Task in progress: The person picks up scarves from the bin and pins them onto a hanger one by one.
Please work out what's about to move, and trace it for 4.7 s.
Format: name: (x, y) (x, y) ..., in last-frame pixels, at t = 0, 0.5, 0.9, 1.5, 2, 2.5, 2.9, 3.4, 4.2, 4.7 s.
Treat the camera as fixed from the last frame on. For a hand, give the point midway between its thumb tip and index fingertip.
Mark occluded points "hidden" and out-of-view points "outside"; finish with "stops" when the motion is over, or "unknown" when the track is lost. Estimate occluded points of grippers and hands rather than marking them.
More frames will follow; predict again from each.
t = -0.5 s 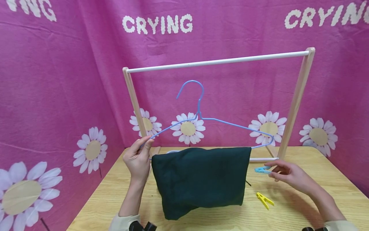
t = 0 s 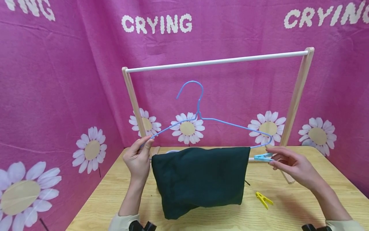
light blue clothespin: (263, 158) (267, 155) (266, 148) (249, 145) (244, 149) (239, 143) (238, 142) (240, 147) stops
right hand: (268, 155) (274, 153) (276, 150) (255, 146) (246, 148) (237, 140) (237, 139) (239, 138) (238, 142) (239, 142)

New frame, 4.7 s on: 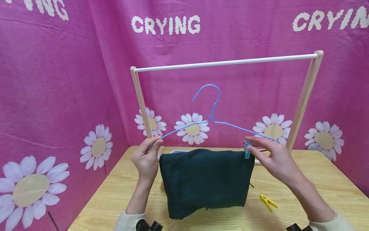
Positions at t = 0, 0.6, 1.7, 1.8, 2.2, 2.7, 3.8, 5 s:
yellow clothespin: (268, 202) (268, 202) (268, 202) (268, 202) (268, 202) (268, 202) (268, 200) (262, 182)
right hand: (246, 143) (258, 145) (267, 168) (266, 171) (268, 170) (269, 181) (265, 198) (262, 179)

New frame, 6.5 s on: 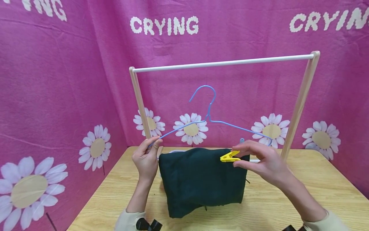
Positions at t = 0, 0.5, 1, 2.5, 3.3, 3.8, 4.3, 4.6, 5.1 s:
light blue wire hanger: (209, 119) (210, 120) (212, 120) (219, 121) (220, 121) (221, 123) (224, 122) (224, 122) (226, 125)
dark green scarf: (204, 180) (205, 181) (206, 183) (209, 185) (210, 187) (210, 189) (214, 187) (212, 189) (212, 192)
light blue clothespin: (242, 141) hidden hidden (252, 150) (252, 153) (251, 156) (256, 152) (255, 155) (255, 160)
yellow clothespin: (229, 157) (219, 152) (206, 151) (182, 154) (180, 161) (180, 164) (180, 159) (177, 162) (177, 165)
left hand: (165, 138) (166, 138) (167, 138) (171, 140) (171, 140) (172, 141) (176, 141) stops
right hand: (235, 157) (223, 151) (209, 149) (184, 147) (181, 153) (181, 157) (182, 151) (179, 154) (179, 157)

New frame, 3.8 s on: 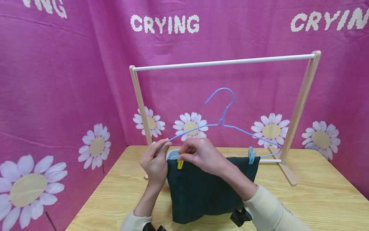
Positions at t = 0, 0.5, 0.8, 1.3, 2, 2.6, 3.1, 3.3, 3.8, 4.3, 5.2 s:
light blue wire hanger: (222, 123) (224, 122) (224, 122) (226, 125) (227, 124) (227, 121) (230, 125) stops
light blue clothespin: (251, 155) (257, 151) (255, 154) (255, 160) (256, 157) (259, 151) (258, 159) (255, 157) (257, 155) (256, 153) (253, 157)
yellow clothespin: (180, 164) (180, 158) (178, 161) (178, 165) (183, 159) (183, 157) (181, 164) (181, 163) (184, 157) (188, 150) (185, 163)
left hand: (172, 140) (176, 140) stops
right hand: (181, 156) (182, 150) (179, 153) (179, 156) (185, 153) (183, 151) (182, 154) (181, 154) (187, 149) (192, 143) (185, 155)

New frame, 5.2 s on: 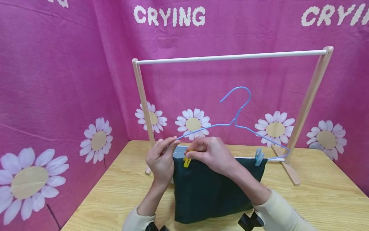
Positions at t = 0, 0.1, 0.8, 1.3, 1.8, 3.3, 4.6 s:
light blue wire hanger: (235, 122) (236, 123) (237, 121) (240, 122) (237, 122) (241, 120) (244, 130)
dark green scarf: (216, 190) (217, 191) (219, 189) (221, 192) (216, 194) (222, 192) (215, 204)
light blue clothespin: (259, 157) (259, 160) (264, 154) (269, 159) (263, 160) (272, 157) (265, 175)
yellow clothespin: (187, 161) (187, 163) (190, 152) (192, 156) (188, 163) (192, 161) (189, 167)

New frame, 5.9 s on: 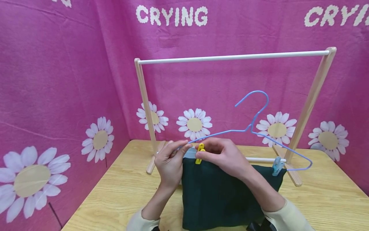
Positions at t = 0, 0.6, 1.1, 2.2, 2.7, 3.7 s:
light blue wire hanger: (251, 128) (249, 128) (248, 127) (248, 124) (239, 119) (233, 118)
dark green scarf: (225, 197) (224, 197) (225, 196) (226, 194) (225, 188) (222, 185)
light blue clothespin: (278, 166) (275, 166) (274, 165) (277, 160) (269, 153) (265, 152)
yellow clothespin: (199, 154) (197, 157) (199, 155) (189, 157) (183, 156) (178, 154)
left hand: (191, 143) (190, 142) (191, 142) (192, 142) (186, 138) (180, 136)
right hand: (198, 151) (196, 155) (198, 150) (188, 157) (211, 146) (279, 134)

